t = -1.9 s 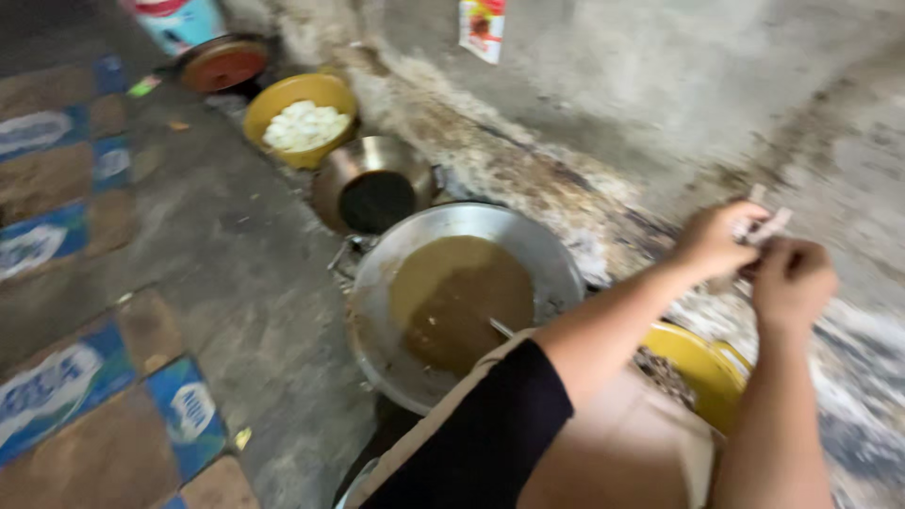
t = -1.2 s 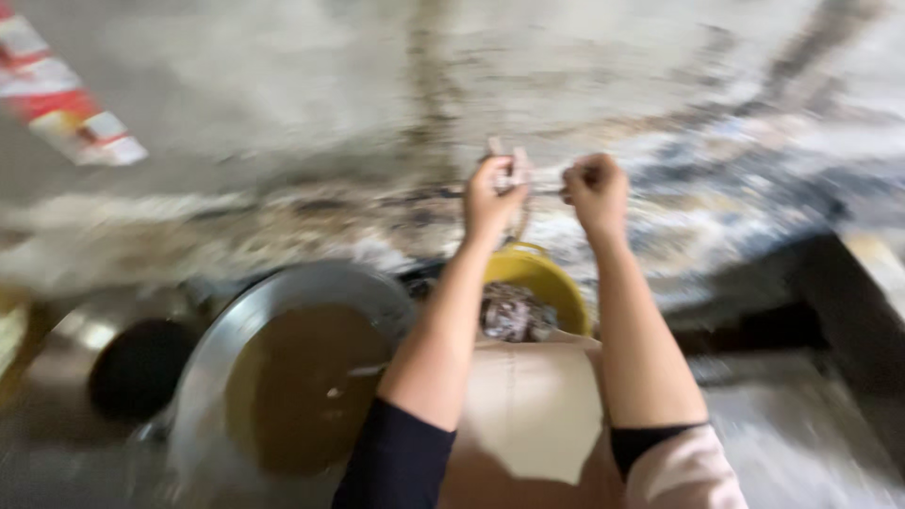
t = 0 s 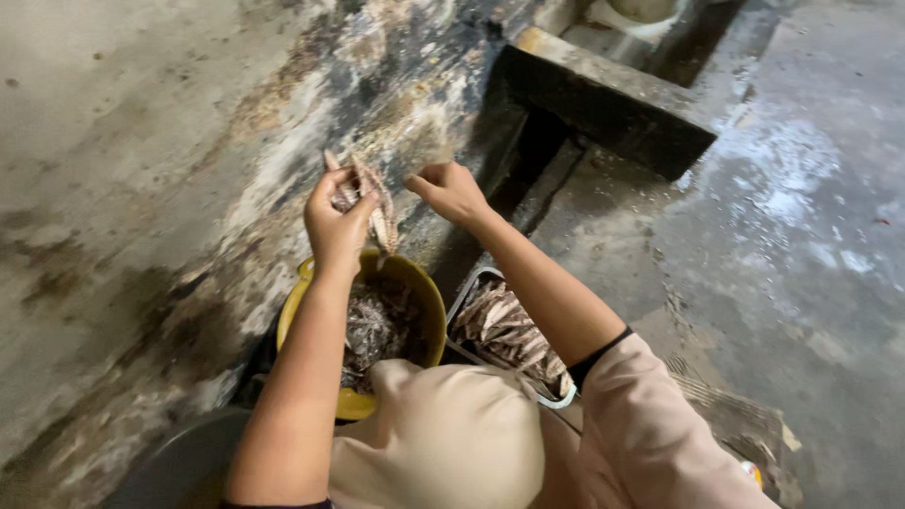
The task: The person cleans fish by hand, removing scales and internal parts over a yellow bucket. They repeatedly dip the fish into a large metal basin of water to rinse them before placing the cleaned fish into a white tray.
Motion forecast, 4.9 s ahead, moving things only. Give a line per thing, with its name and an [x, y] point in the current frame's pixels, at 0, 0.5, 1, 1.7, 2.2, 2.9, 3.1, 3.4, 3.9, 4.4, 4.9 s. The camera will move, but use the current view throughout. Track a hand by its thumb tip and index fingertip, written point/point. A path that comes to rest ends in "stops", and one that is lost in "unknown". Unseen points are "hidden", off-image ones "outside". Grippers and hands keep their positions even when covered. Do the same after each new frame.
pale cooked fish fillet: [348, 191] [363, 196] [371, 192] [370, 231] [329, 261] [307, 282] [306, 270] [292, 270] [296, 280] [299, 280] [332, 279]
pale cooked fish fillet: [378, 202] [393, 208] [400, 203] [468, 266] [500, 314] hidden hidden hidden hidden hidden hidden
left hand: [375, 195]/[359, 177] [387, 197]/[375, 179] [394, 195]/[380, 175] [380, 230]/[383, 204] [337, 269]/[306, 219] [306, 279]/[298, 257] [309, 271]/[301, 252] [284, 270]/[268, 258] [291, 272]/[277, 263] [310, 275]/[283, 268] [334, 277]/[312, 264]
right hand: [418, 176]/[417, 185] [405, 192]/[406, 197] [421, 182]/[428, 187] [482, 276]/[485, 273] [512, 328]/[517, 325] [465, 284]/[462, 279] [370, 252]/[368, 245] [332, 274]/[328, 259] [335, 287]/[323, 268] [346, 288]/[324, 276] [380, 286]/[358, 280]

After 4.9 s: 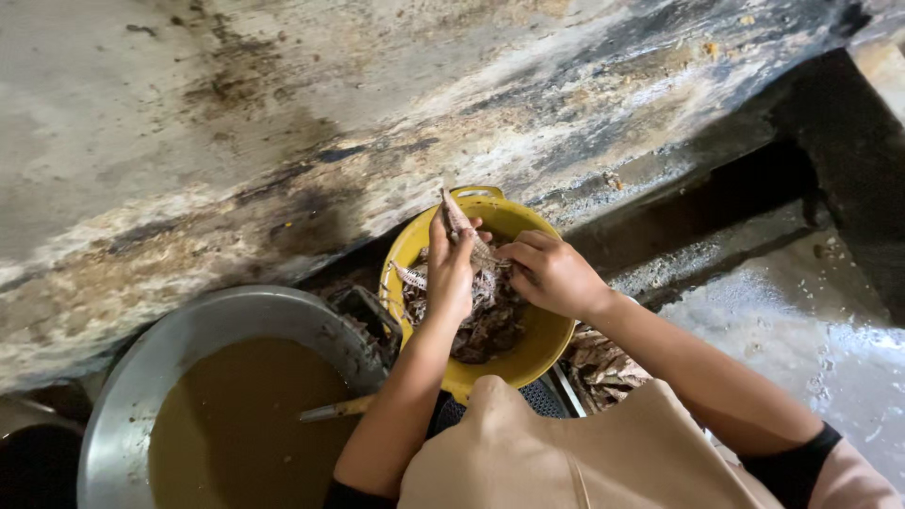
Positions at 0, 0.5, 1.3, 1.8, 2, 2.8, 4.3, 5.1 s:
pale cooked fish fillet: [468, 233] [481, 245] [483, 260] [474, 258] [470, 256] [471, 266] [455, 252] [448, 276]
left hand: [468, 230]/[451, 201] [465, 238]/[466, 217] [472, 251]/[476, 231] [466, 252]/[467, 233] [462, 251]/[462, 233] [456, 257]/[454, 239] [464, 277]/[454, 256] [460, 286]/[437, 262]
right hand: [518, 276]/[500, 255] [509, 274]/[510, 257] [493, 287]/[491, 260] [489, 283]/[482, 260] [485, 281]/[479, 257] [506, 238]/[493, 237] [473, 274]/[472, 258] [479, 272]/[467, 259]

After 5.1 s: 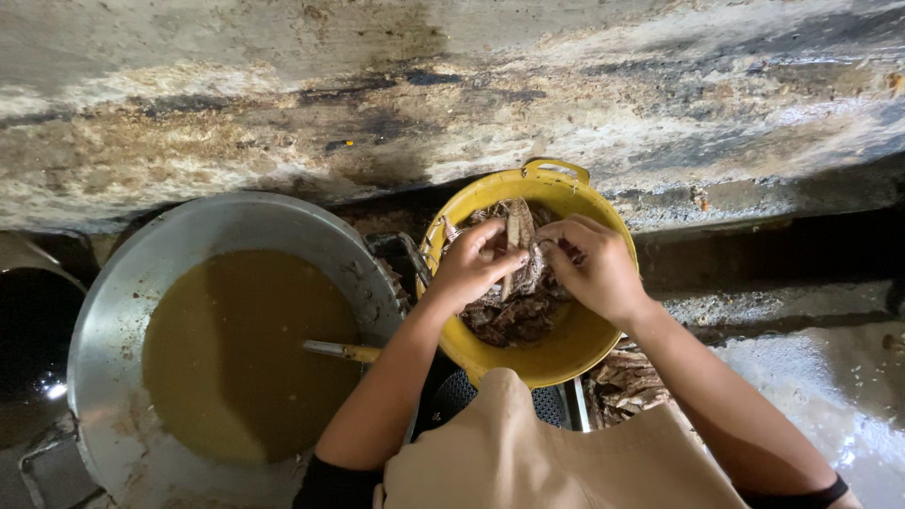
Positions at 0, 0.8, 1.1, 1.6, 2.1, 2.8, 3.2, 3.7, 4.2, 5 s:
pale cooked fish fillet: [515, 243] [512, 232] [514, 237] [499, 229] [502, 231] [495, 229] [495, 226] [491, 225] stops
left hand: [523, 258]/[500, 226] [518, 241]/[514, 226] [522, 244]/[520, 231] [515, 236]/[503, 226] [526, 243]/[509, 230] [513, 237]/[499, 224] [516, 236]/[500, 222] [508, 232]/[495, 222] [512, 234]/[497, 223] [501, 230]/[491, 219]
right hand: [554, 249]/[545, 231] [539, 258]/[534, 247] [547, 252]/[545, 243] [542, 259]/[541, 246] [543, 258]/[544, 245] [557, 246]/[561, 240] [534, 261]/[537, 248] [547, 252]/[552, 244] [535, 260]/[536, 248] [551, 254]/[556, 246]

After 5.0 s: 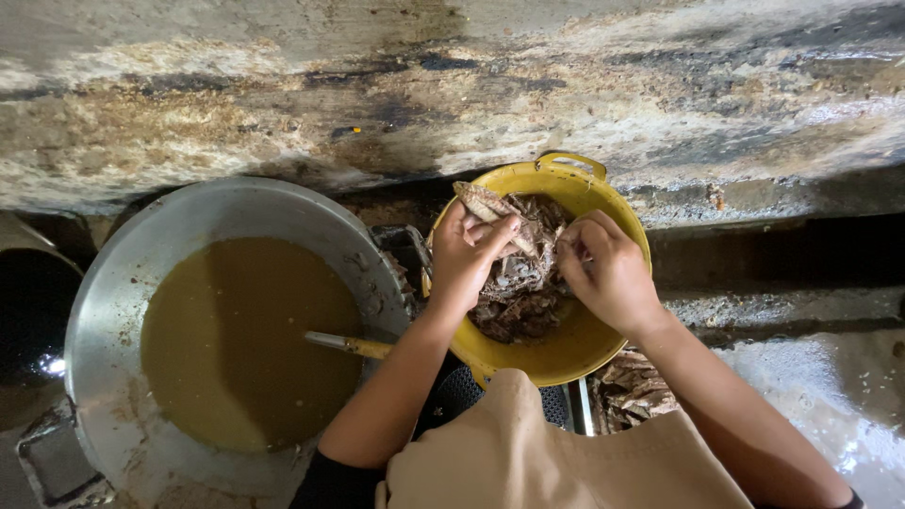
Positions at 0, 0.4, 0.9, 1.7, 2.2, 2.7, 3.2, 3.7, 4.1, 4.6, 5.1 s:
pale cooked fish fillet: [495, 215] [502, 216] [502, 218] [505, 221] [505, 223] [504, 223] [495, 217] [498, 221] [471, 218] [445, 220] [440, 220]
left hand: [513, 223]/[502, 210] [519, 224]/[505, 213] [520, 225]/[508, 216] [527, 233]/[511, 218] [525, 232]/[508, 223] [528, 231]/[507, 229] [516, 227]/[501, 218] [520, 231]/[504, 221] [493, 225]/[480, 215] [465, 231]/[454, 218] [465, 231]/[453, 220]
right hand: [564, 249]/[570, 241] [548, 258]/[550, 247] [552, 259]/[560, 252] [549, 256]/[550, 241] [554, 253]/[553, 239] [547, 256]/[550, 243] [558, 251]/[563, 247] [543, 255]/[543, 244] [523, 251]/[525, 242] [482, 253]/[485, 237] [485, 241]/[482, 231]

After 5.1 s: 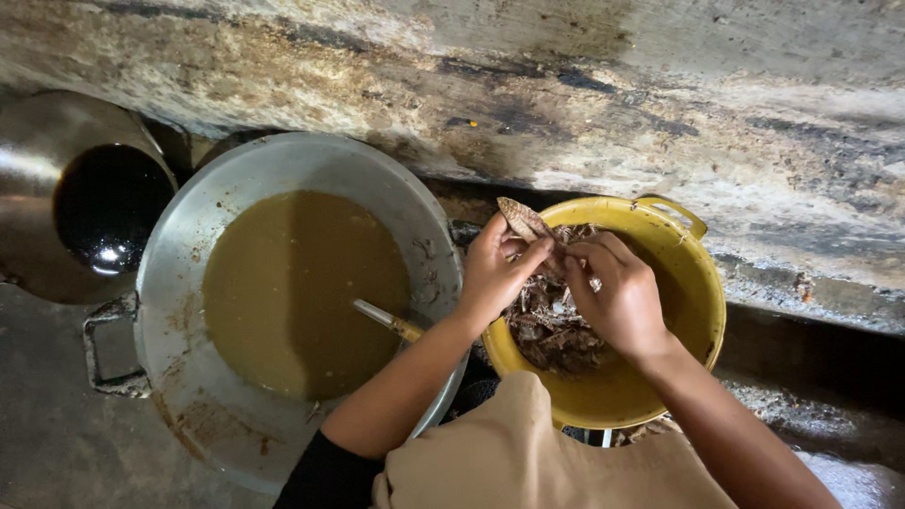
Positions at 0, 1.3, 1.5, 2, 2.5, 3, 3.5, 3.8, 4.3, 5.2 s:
pale cooked fish fillet: [530, 229] [532, 235] [537, 237] [536, 239] [537, 238] [540, 243] [544, 242] [544, 243] [537, 238] [536, 239]
left hand: [549, 245]/[539, 232] [550, 248]/[543, 237] [554, 252]/[543, 243] [551, 252]/[545, 242] [554, 253]/[544, 243] [557, 258]/[548, 246] [560, 261]/[554, 243] [561, 260]/[554, 247] [553, 255]/[545, 242] [552, 255]/[544, 244]

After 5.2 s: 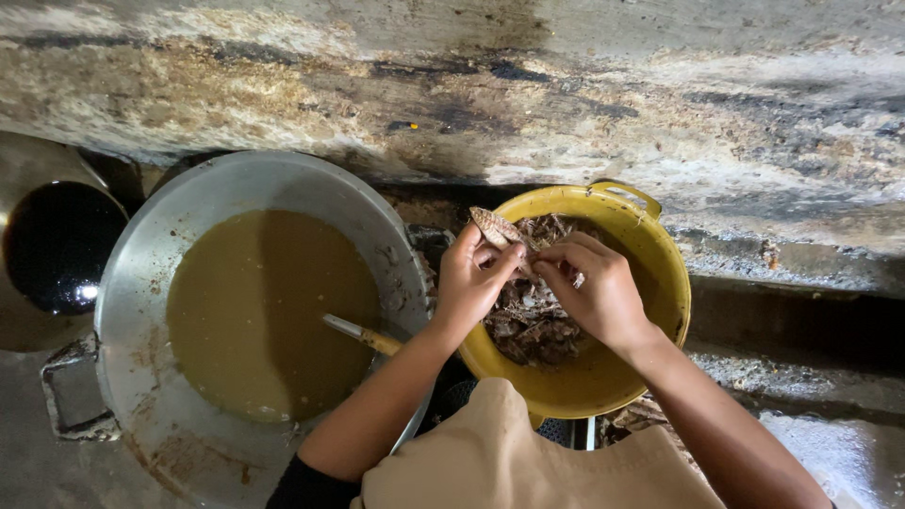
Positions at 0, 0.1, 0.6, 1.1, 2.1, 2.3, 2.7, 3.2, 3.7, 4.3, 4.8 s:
pale cooked fish fillet: [502, 236] [502, 236] [506, 238] [509, 241] [506, 243] [495, 235] [494, 233] [537, 255] [539, 260] [536, 257] [538, 248]
left hand: [520, 250]/[512, 240] [520, 251]/[512, 240] [526, 254]/[517, 241] [527, 259]/[519, 242] [517, 251]/[513, 244] [503, 237]/[501, 231] [501, 235]/[496, 233] [541, 283]/[536, 269] [543, 283]/[537, 266] [542, 277]/[538, 263] [548, 269]/[538, 243]
right hand: [543, 269]/[542, 256] [546, 266]/[544, 255] [557, 263]/[559, 257] [538, 274]/[543, 256] [557, 259]/[555, 251] [559, 262]/[555, 254] [551, 272]/[548, 266] [549, 267]/[553, 253] [564, 259]/[563, 252] [572, 281]/[559, 243] [547, 289]/[541, 255]

